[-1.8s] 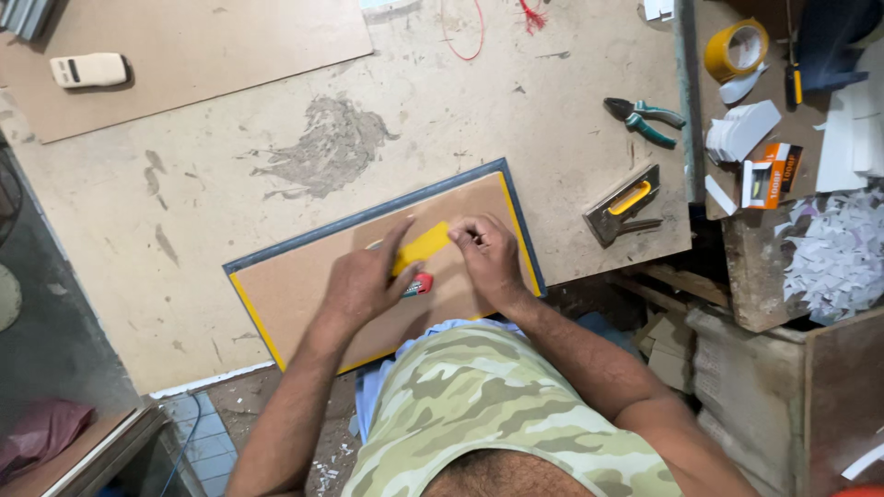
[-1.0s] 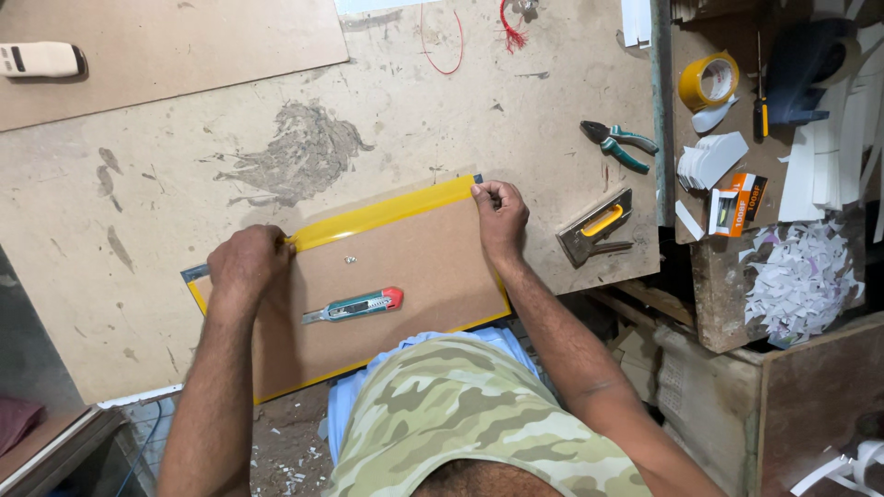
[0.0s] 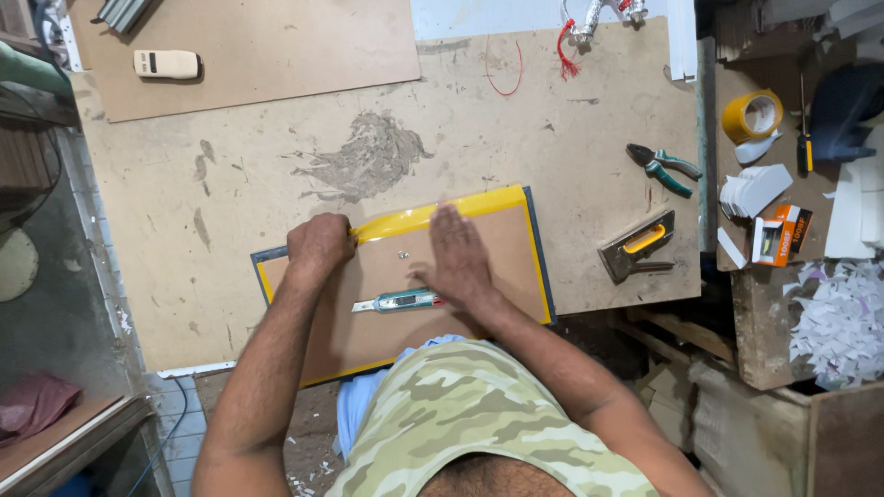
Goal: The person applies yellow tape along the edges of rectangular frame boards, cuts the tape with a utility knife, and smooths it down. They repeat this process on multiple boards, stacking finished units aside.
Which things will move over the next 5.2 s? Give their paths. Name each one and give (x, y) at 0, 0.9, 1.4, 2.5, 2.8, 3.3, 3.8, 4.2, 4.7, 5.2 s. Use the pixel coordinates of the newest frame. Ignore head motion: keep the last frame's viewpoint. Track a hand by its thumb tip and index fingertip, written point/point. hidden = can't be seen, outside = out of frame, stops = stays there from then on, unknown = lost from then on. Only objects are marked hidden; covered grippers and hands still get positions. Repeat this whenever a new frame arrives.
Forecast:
rectangular frame board with yellow taped edges: (407, 284) (406, 291) (404, 292) (380, 296) (377, 300) (371, 301) (366, 297) (366, 297) (389, 290) (399, 285)
thin roll of yellow tape: (343, 237) (210, 279) hidden hidden hidden hidden (203, 265) (154, 265) (239, 251) (231, 256)
teal and red utility knife: (401, 300) (401, 300) (401, 300) (395, 303) (357, 303) (273, 300) (276, 312) (325, 309) (352, 301) (352, 301)
left hand: (352, 240)/(343, 237) (255, 278)/(256, 265) (256, 276)/(257, 257) (256, 271)/(251, 259) (256, 271)/(251, 256) (253, 268)/(252, 250) (234, 265)/(234, 249) (209, 269)/(186, 244) (298, 268)/(273, 246) (297, 266)/(250, 247)
right hand: (413, 269)/(441, 210) (463, 238)/(518, 195) (464, 239)/(518, 197) (354, 317)/(352, 278) (335, 327)/(340, 307) (255, 325)/(269, 302) (262, 335)/(271, 308) (303, 321)/(310, 284) (337, 269)/(336, 242) (505, 199)/(507, 191)

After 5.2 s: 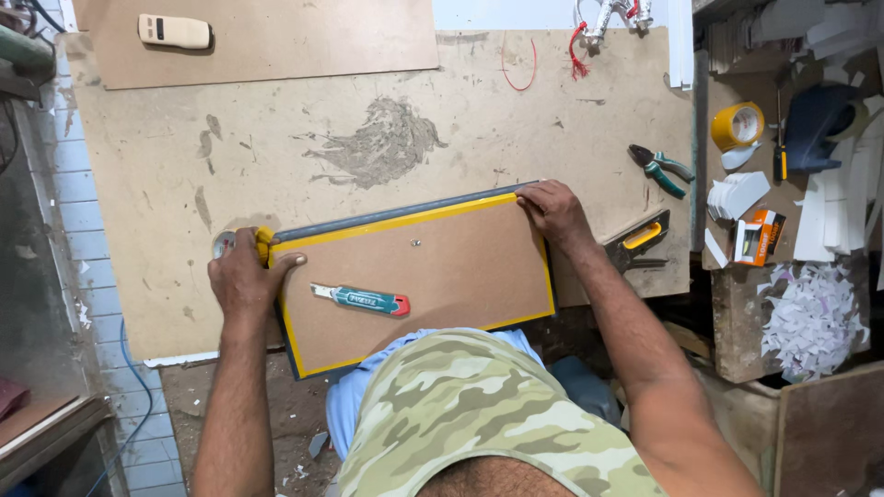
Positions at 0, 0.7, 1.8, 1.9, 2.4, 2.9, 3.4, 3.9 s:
rectangular frame board with yellow taped edges: (414, 279) (423, 274) (423, 279) (425, 276) (429, 281) (433, 287) (433, 287) (476, 277)
thin roll of yellow tape: (242, 244) (293, 236) (232, 282) (234, 280) (249, 297) (300, 233) (438, 132) (626, 144)
teal and red utility knife: (363, 298) (363, 298) (363, 298) (363, 298) (363, 298) (514, 191) (605, 204) (746, 213)
left hand: (305, 259)/(256, 238) (307, 256)/(257, 238) (303, 243)/(254, 223) (301, 241)/(252, 219) (305, 236)/(253, 215) (294, 176)/(299, 160) (392, 112)/(391, 74) (478, 337)/(467, 291)
right hand: (518, 198)/(519, 191) (360, 239)/(344, 229) (316, 238)/(306, 227) (315, 238)/(301, 224) (440, 226)/(442, 194) (511, 211)/(515, 185) (590, 225)/(607, 213) (701, 211)/(717, 200)

